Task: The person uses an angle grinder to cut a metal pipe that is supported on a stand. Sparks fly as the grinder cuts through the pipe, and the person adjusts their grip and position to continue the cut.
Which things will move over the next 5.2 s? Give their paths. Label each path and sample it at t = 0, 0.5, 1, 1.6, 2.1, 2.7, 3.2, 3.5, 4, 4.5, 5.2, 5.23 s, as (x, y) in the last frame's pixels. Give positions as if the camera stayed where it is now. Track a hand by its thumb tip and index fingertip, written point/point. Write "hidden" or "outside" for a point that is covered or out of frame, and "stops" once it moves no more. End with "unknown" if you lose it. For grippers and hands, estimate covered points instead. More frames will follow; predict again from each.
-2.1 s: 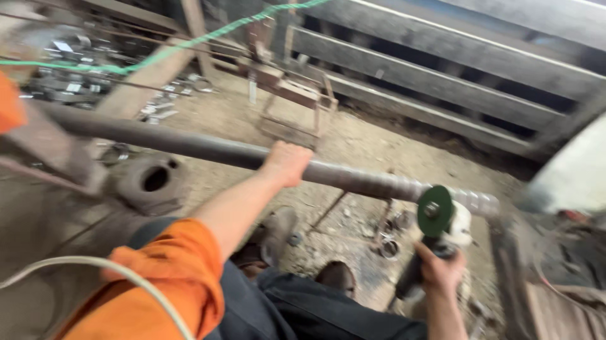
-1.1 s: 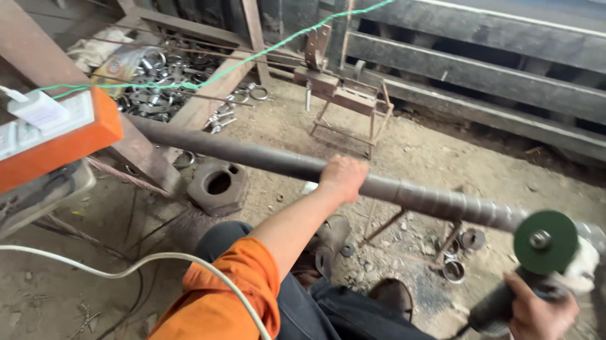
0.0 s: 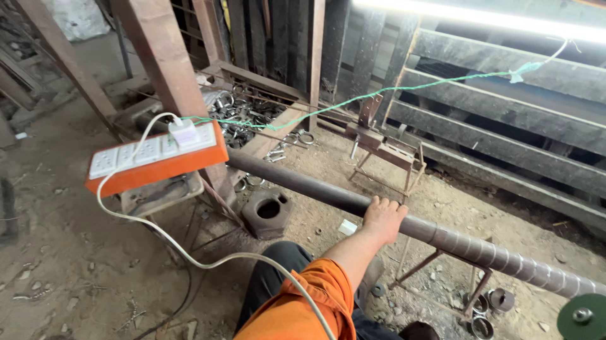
angle grinder with green disc: (584, 321) (577, 325) (584, 321) (592, 330) (547, 312) (559, 334) (556, 329) (561, 329) (569, 331) (579, 333) (582, 282) (582, 281)
long metal pipe with white marks: (360, 205) (353, 208) (355, 204) (359, 207) (327, 197) (339, 200) stops
small rusty metal support stand: (443, 276) (443, 276) (443, 276) (443, 276) (443, 276) (443, 276) (443, 276) (446, 273) (447, 282) (453, 284) (449, 293) (449, 293)
left hand: (391, 230)/(401, 209) (391, 215)/(392, 214) (387, 226)/(392, 214) (384, 230)/(394, 219) (356, 222)/(364, 209) (371, 226)/(380, 202) (384, 233)/(389, 215) (427, 272)/(409, 252) (423, 266)/(413, 260) (415, 275)/(407, 266) (410, 323)/(403, 315) (410, 325)/(404, 317)
right hand: (513, 305)/(533, 304) (516, 310)/(537, 309) (507, 316)/(528, 315) (503, 310)/(525, 309) (505, 318)/(527, 318) (526, 331)/(547, 334) (525, 327)/(547, 328) (528, 329)/(552, 331) (532, 328)/(558, 330) (542, 332)/(572, 333) (540, 292)/(569, 291) (542, 294)/(572, 293)

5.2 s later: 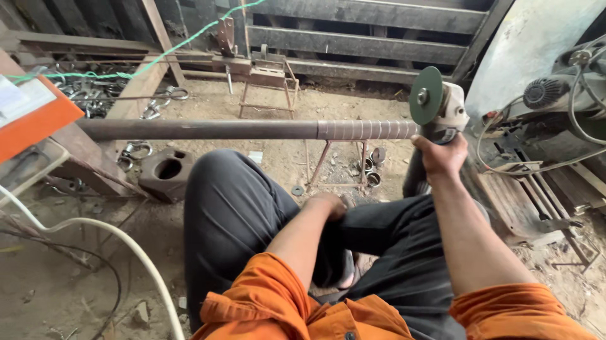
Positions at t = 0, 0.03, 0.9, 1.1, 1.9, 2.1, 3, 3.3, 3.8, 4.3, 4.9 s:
angle grinder with green disc: (437, 121) (436, 120) (463, 172) (457, 174) (431, 174) (427, 174) (425, 172) (426, 170) (431, 170) (436, 169) (439, 169)
long metal pipe with white marks: (248, 129) (248, 129) (272, 136) (256, 136) (270, 140) (273, 140) (276, 141) (278, 139) (279, 141) (274, 138) (267, 137)
left hand: (340, 207)/(334, 205) (340, 208)/(335, 206) (300, 149)/(307, 132) (292, 153)/(300, 135) (293, 151)/(296, 125) (292, 142)/(298, 124) (298, 154)/(296, 128) (299, 154)/(299, 127) (300, 154)/(303, 128) (285, 154)/(287, 129) (283, 146)/(286, 133)
right hand: (414, 140)/(431, 132) (416, 140)/(433, 132) (440, 184)/(458, 175) (433, 184)/(452, 174) (415, 188)/(428, 182) (412, 189)/(424, 184) (411, 187)/(426, 181) (411, 185)/(425, 183) (413, 186)/(423, 181) (416, 184)/(426, 182) (421, 183)/(435, 179)

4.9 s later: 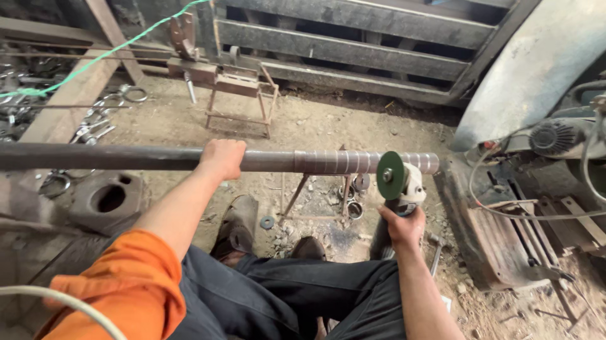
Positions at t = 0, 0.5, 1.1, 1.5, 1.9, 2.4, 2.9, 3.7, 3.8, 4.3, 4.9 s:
angle grinder with green disc: (400, 193) (406, 194) (397, 200) (389, 197) (391, 197) (389, 195) (391, 195) (386, 196) stops
long metal pipe with white marks: (216, 159) (205, 159) (224, 162) (230, 159) stops
left hand: (233, 171)/(237, 155) (238, 164)/(247, 151) (244, 177)/(249, 159) (237, 168)/(241, 146) (236, 154)/(241, 143) (237, 170)/(239, 150) (246, 177)/(242, 143) stops
right hand: (382, 208)/(396, 203) (385, 206)/(398, 197) (379, 214)/(393, 206) (373, 213)/(384, 210) (373, 213)/(387, 209) (373, 213)/(387, 209) (375, 214)/(388, 209) (372, 213)/(386, 210) stops

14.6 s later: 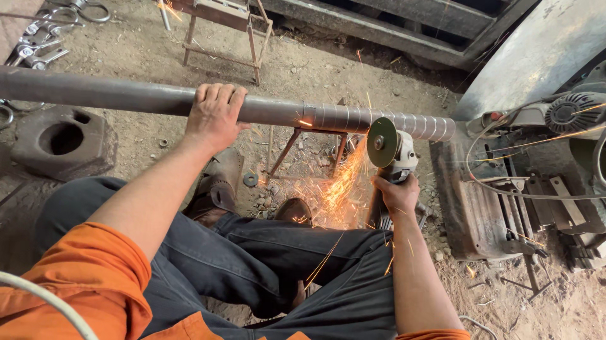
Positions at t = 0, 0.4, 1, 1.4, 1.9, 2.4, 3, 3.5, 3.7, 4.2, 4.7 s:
angle grinder with green disc: (393, 160) (393, 160) (390, 161) (391, 158) (387, 164) (386, 168) (386, 167) (384, 167) (383, 168) (391, 164) (391, 163)
long metal pipe with white marks: (225, 106) (224, 105) (222, 106) (224, 106) (268, 114) (275, 117) (274, 118) (273, 118) (273, 117) (248, 113) (237, 112)

